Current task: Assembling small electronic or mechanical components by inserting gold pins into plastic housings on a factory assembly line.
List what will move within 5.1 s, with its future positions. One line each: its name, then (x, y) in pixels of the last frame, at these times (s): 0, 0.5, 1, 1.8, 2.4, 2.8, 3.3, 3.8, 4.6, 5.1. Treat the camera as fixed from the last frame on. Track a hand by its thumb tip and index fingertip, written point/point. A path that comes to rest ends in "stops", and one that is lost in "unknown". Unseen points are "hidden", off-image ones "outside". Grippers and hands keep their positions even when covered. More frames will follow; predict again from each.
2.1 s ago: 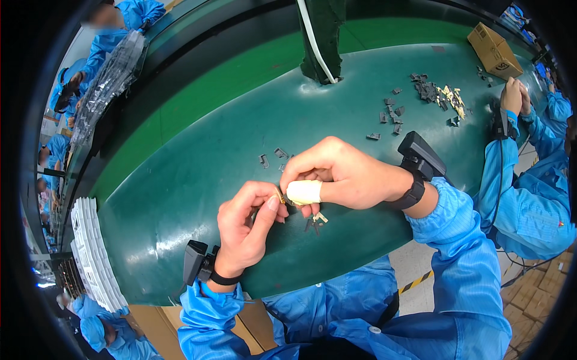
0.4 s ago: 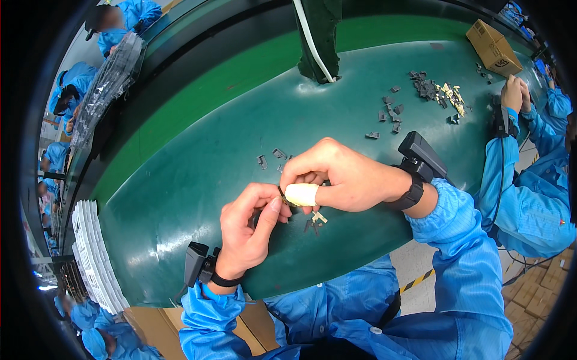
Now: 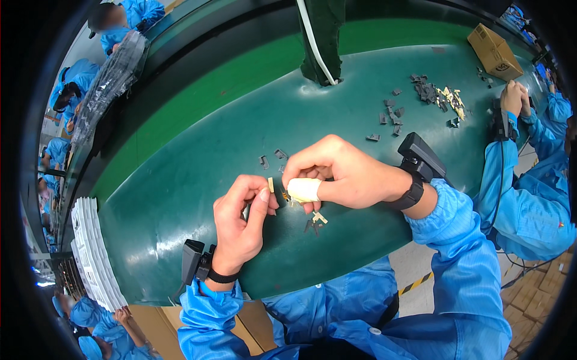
black plastic housing: hidden hidden hidden hidden (281, 182) (281, 180) (281, 186) (288, 194) (283, 187) (278, 190)
black and gold flex strip: (286, 195) (288, 162) (274, 164) hidden hidden hidden hidden hidden hidden hidden
yellow backing paper: (270, 184) (293, 204) stops
left hand: (267, 191)/(270, 191) (279, 202)/(277, 203) (284, 211)/(268, 163) (280, 196)/(276, 160) (276, 194)/(272, 185) (273, 189)/(281, 194) (271, 187)/(278, 196) (288, 197)/(283, 203) (276, 198)/(273, 187) (280, 196)/(282, 195)
right hand: (295, 190)/(299, 199) (297, 157)/(295, 165) (295, 168)/(279, 170) (294, 162)/(286, 170) (292, 171)/(283, 175) (293, 178)/(284, 173) (293, 188)/(284, 183) (302, 196)/(283, 185) (293, 182)/(288, 180) (290, 192)/(283, 188)

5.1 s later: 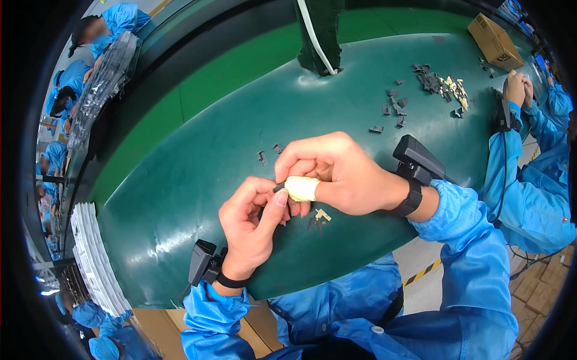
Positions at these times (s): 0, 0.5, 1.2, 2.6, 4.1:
black plastic housing: (279, 187) (310, 111) (310, 103) stops
left hand: (282, 193)/(284, 192) (213, 171)/(249, 184) (276, 175)/(271, 152) (268, 187)/(269, 183) (301, 203)/(303, 189)
right hand: (292, 190)/(285, 186) (326, 108)/(319, 108) (348, 93)/(341, 90) (330, 212)/(328, 203) (320, 187)/(318, 181)

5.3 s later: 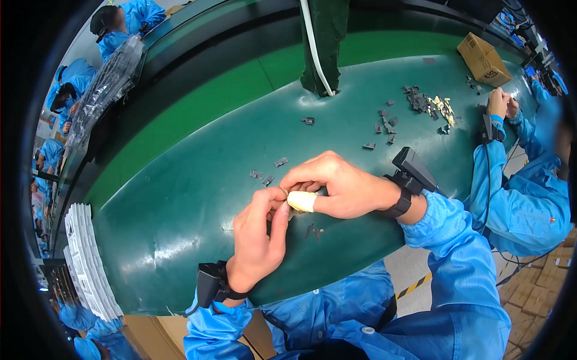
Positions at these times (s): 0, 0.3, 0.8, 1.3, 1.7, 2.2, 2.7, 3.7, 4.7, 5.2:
yellow-backed flex strip: (288, 193) (283, 192) (284, 195) (285, 197) (283, 197) (284, 194) (283, 197) (277, 202) (291, 159) (298, 138)
left hand: (285, 204)/(285, 197) (280, 204)/(282, 199) (279, 200)/(282, 197) (280, 200)/(282, 196) (276, 201)/(282, 196) (280, 200)/(282, 196) (269, 200)/(274, 204) (268, 200)/(275, 206) (268, 197)/(273, 196) (276, 193)/(275, 184)
right hand: (296, 199)/(287, 197) (295, 197)/(292, 201) (291, 202)/(292, 199) (296, 200)/(298, 200) (297, 200)/(299, 200) (297, 197)/(302, 198) (301, 199)/(301, 202) (300, 204)/(287, 197) (291, 186)/(290, 187) (307, 140)/(305, 142)

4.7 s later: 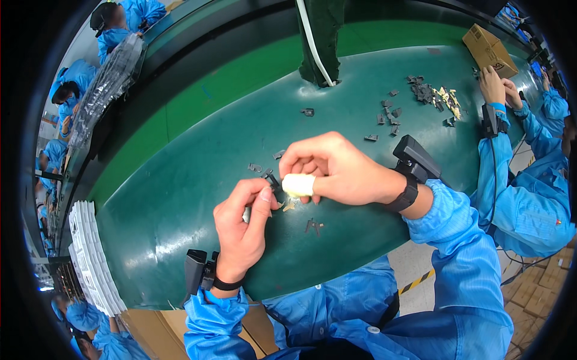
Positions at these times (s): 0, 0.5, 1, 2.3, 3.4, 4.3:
yellow-backed flex strip: (289, 152) (297, 130) (296, 138) (283, 175) (282, 180) hidden
left hand: (266, 190)/(271, 189) (276, 186)/(274, 177) (276, 189)/(276, 184) (272, 194)/(264, 181) (278, 195)/(275, 181) (271, 192)/(268, 181)
right hand: (290, 179)/(289, 180) (306, 132)/(304, 133) (303, 143)/(302, 141) (292, 181)/(288, 176) (290, 188)/(290, 187) (289, 197)/(280, 194)

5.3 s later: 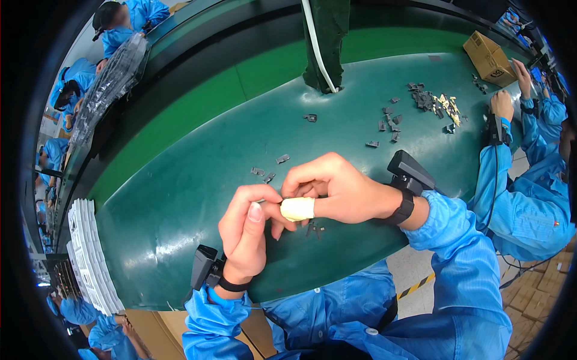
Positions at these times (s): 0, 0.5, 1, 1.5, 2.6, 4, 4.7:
black plastic housing: (280, 202) (282, 193) (282, 191) (282, 188) (288, 194) (302, 150) (286, 191)
left hand: (254, 205)/(273, 195) (274, 200)/(278, 195) (274, 200)/(269, 195) (281, 200)/(282, 191) (283, 205)/(288, 199) (285, 206)/(284, 208) (281, 203)/(282, 199)
right hand: (288, 210)/(292, 208) (290, 202)/(282, 196) (294, 190)/(289, 194) (290, 196)/(287, 195) (292, 200)/(291, 206) (310, 139)/(308, 154) (292, 184)/(288, 189)

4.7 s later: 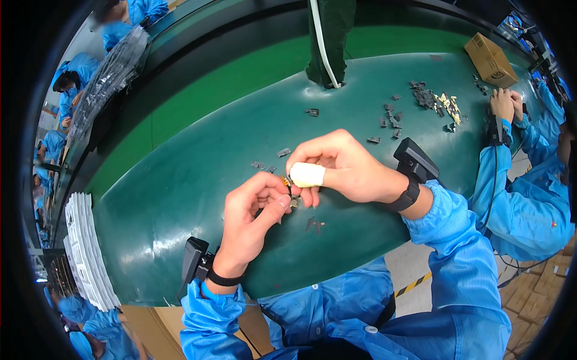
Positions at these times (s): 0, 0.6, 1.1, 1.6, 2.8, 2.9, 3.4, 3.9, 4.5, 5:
black plastic housing: (288, 184) (284, 185) (287, 177) (287, 175) (285, 183) (283, 184) (285, 194) (314, 115) stops
left hand: (284, 196)/(284, 192) (282, 199)/(283, 199) (268, 200)/(266, 182) (280, 212)/(273, 169) (284, 191)/(289, 187) (282, 188)/(286, 186) (287, 200)/(288, 197) (255, 178)/(262, 182) (255, 176)/(258, 179) (305, 232)/(309, 216)
right hand: (296, 176)/(291, 181) (309, 188)/(294, 182) (300, 180)/(295, 182) (297, 173)/(292, 175) (294, 182)/(297, 193) (296, 184)/(297, 196) (298, 196)/(303, 205) (333, 111)/(329, 111) (324, 128)/(320, 119) (311, 171)/(315, 167)

